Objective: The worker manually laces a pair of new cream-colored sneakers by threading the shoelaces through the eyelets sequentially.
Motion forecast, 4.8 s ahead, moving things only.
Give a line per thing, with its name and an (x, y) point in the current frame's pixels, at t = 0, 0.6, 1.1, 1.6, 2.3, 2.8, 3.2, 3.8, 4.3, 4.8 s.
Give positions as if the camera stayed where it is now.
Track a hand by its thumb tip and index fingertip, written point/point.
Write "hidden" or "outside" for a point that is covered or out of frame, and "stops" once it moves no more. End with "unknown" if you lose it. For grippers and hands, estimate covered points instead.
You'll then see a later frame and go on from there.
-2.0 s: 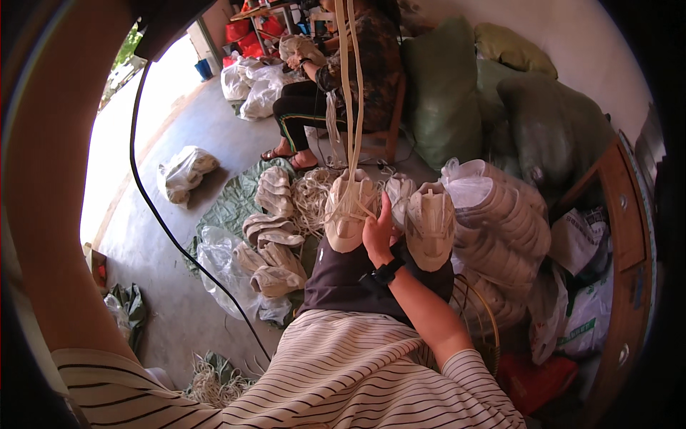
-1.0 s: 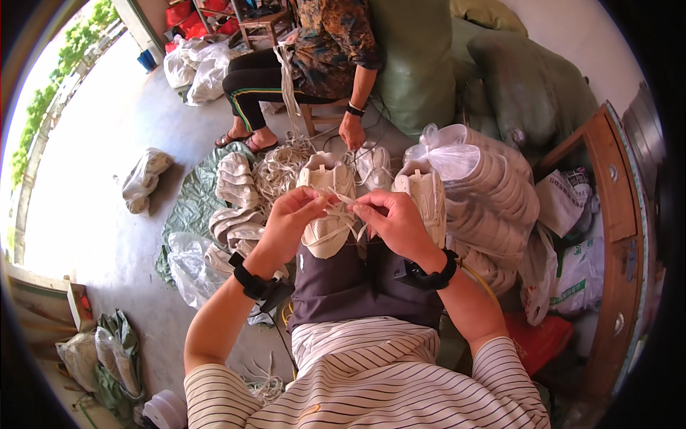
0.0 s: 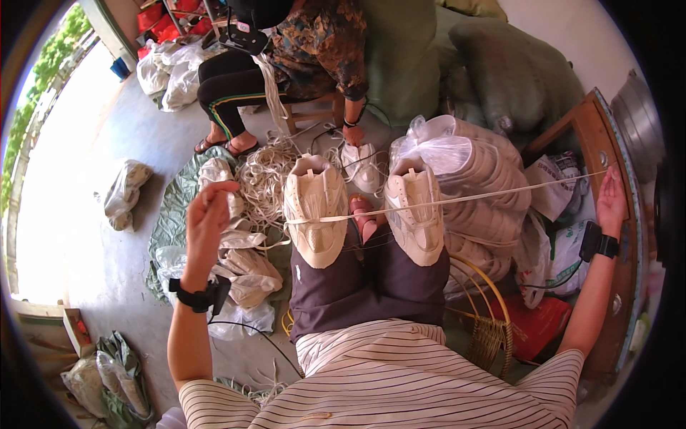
cream flat shoelace: (348, 217) (419, 203) (472, 192) (481, 191) (437, 187) (416, 198) (411, 204) (414, 214) (411, 260) (383, 256)
left hand: (224, 193)/(237, 185) (342, 211)/(342, 208) (364, 204)/(363, 205) (379, 213)/(376, 209) (375, 213)/(375, 204) (349, 206)/(352, 195) (354, 203)/(355, 199) (371, 216)/(371, 212) (406, 253)/(409, 246) (441, 327)/(464, 309)
right hand: (618, 174)/(614, 167) (606, 172)/(604, 169) (605, 172)/(602, 171) (607, 169)/(605, 166) (590, 140)/(586, 134) (611, 165)/(609, 160) (607, 169)/(605, 164) (601, 164)/(598, 159) (578, 148)/(572, 143) (378, 203)/(373, 210)

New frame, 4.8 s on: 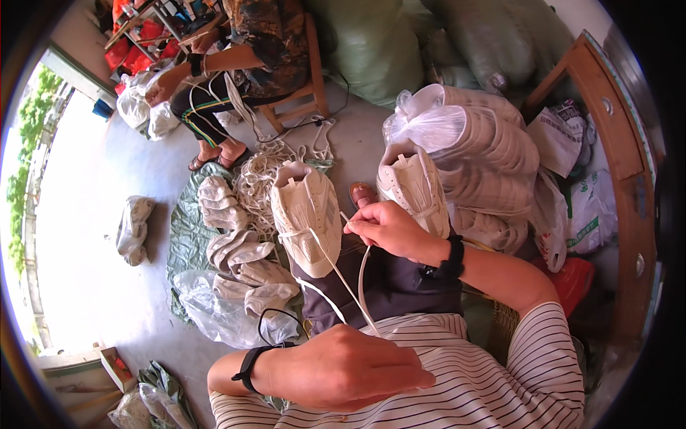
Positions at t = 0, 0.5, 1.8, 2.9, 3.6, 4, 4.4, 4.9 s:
cream flat shoelace: (354, 298) (352, 293) (316, 224) (331, 234) (316, 224) (317, 234) (315, 234) (310, 230)
left hand: (404, 389)/(434, 371) (411, 401)/(441, 382) (313, 205)/(315, 205) (319, 217)/(321, 226) (319, 218)/(322, 215) (322, 224)/(315, 230) (317, 220)/(315, 226) (307, 222)/(303, 215)
right hand: (354, 223)/(352, 230) (331, 226)/(339, 229) (327, 225)/(332, 181) (321, 214)/(327, 170) (324, 222)/(317, 176) (317, 224)/(318, 178) (317, 223)/(316, 177) (326, 230)/(335, 220)

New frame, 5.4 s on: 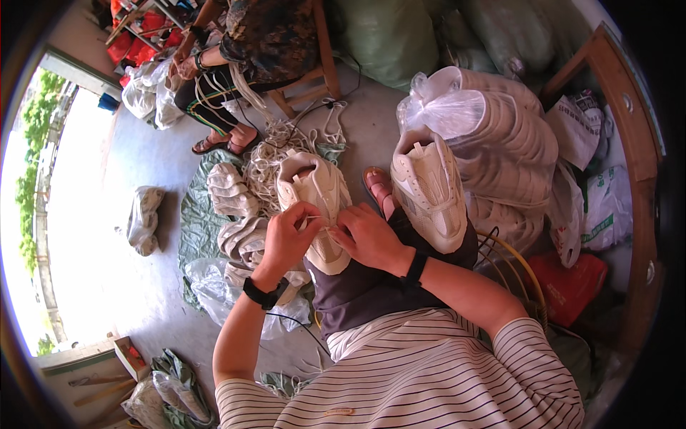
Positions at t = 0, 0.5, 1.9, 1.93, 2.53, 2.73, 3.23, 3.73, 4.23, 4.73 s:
cream sneaker: (315, 210) (321, 206) (329, 200) stops
cream flat shoelace: (324, 226) (312, 221) (255, 208) (253, 209) (331, 216) (324, 217) (324, 217) (334, 213) stops
left hand: (320, 219)/(317, 214) (299, 207)/(296, 207) (172, 183)/(171, 187) (170, 186)/(168, 188) (324, 212)/(322, 205) (311, 202)/(308, 200) (302, 191)/(297, 190) (326, 203)/(324, 181) (328, 213)/(324, 208) (326, 210)/(323, 208)
right hand: (338, 230)/(348, 227) (344, 224)/(349, 222) (354, 216)/(356, 217) (353, 217)/(355, 218) (353, 211)/(354, 222) (354, 210)/(356, 222) (353, 220)/(357, 220) (352, 216)/(355, 216) stops

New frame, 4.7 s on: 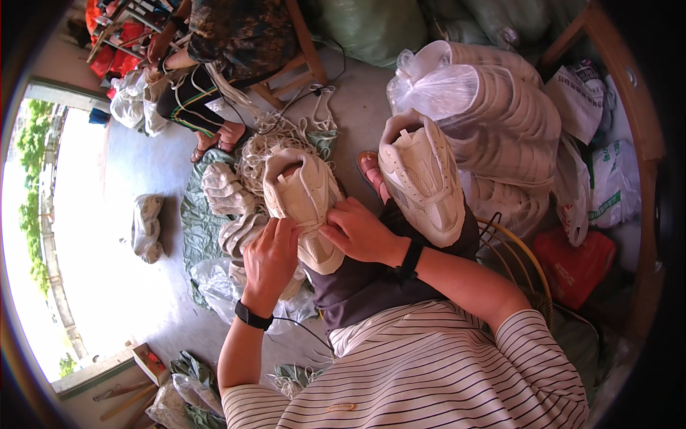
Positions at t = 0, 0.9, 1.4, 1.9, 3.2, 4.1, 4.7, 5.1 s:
cream sneaker: (304, 209) (304, 206) (305, 205) (305, 205) (306, 203) (307, 204) (312, 207) (318, 214)
cream flat shoelace: (308, 227) (308, 219) (319, 218) (325, 218) (309, 216) (311, 221) (312, 226) (321, 242)
left hand: (300, 227)/(296, 225) (294, 211)/(292, 212) (321, 225)/(317, 214) (329, 223)/(324, 219) (305, 225)/(298, 221) (302, 215)/(292, 218) (297, 223)/(288, 230) (305, 235)/(297, 241)
right hand: (327, 228)/(335, 225) (327, 223)/(335, 220) (332, 221)/(336, 219) (339, 223)/(343, 220) (331, 209)/(341, 212) (328, 223)/(346, 223) (337, 219)/(345, 221) (350, 234)/(356, 235)

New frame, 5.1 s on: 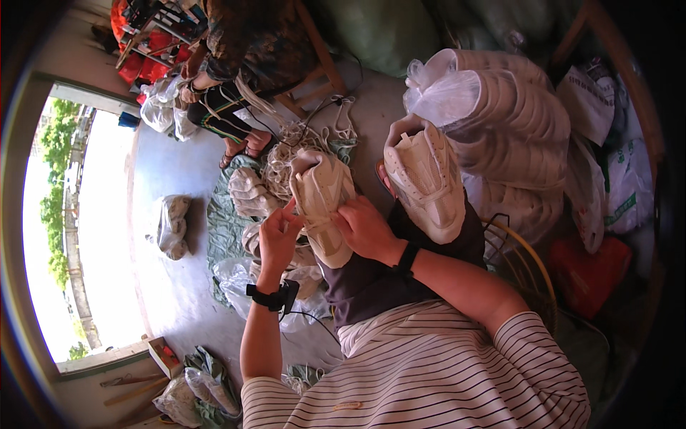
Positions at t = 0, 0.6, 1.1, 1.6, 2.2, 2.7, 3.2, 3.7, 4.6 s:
cream sneaker: (324, 206) (320, 221) (321, 205) (311, 197) (311, 197) (311, 197) (316, 200) (321, 203) (325, 204)
cream flat shoelace: (317, 223) (329, 251) (314, 222) (303, 238) (301, 216) (311, 212) (281, 220) (260, 235) (238, 267)
left hand: (304, 216)/(297, 221) (315, 245)/(310, 251) (292, 221)/(288, 219) (333, 294)/(330, 286) (276, 215)/(272, 211) (275, 221)/(276, 223) (274, 230)/(267, 232) (224, 249)/(222, 249) (155, 305)/(157, 308)
right hand: (339, 214)/(346, 216) (348, 257)/(363, 250) (335, 232)/(340, 224) (305, 239)/(307, 239) (343, 258)/(344, 268) (427, 222)/(431, 214) (292, 204)/(291, 155) (283, 204)/(288, 160) (285, 212)/(288, 169)

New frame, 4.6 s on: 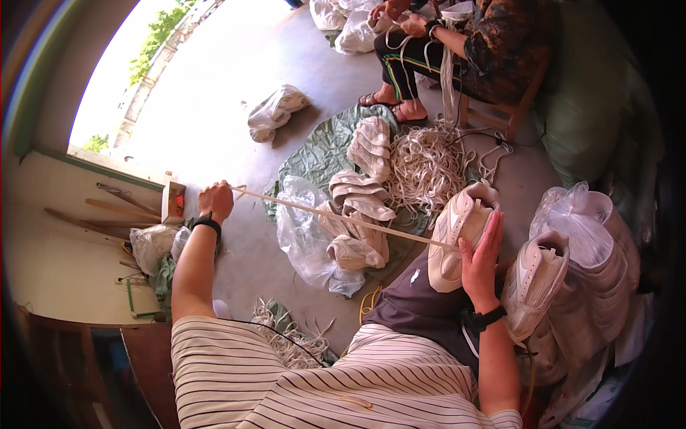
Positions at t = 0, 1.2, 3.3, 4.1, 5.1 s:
cream sneaker: (461, 236) (453, 239) hidden (442, 243) (453, 242)
cream flat shoelace: (345, 219) (308, 230) (305, 238) (317, 235) (396, 316)
left hand: (229, 186)/(226, 189) (185, 207)/(184, 209) (173, 226)/(172, 227) (175, 225)/(171, 228) (388, 239)/(386, 240)
right hand: (466, 237)/(499, 211) (455, 241)/(485, 215) unknown

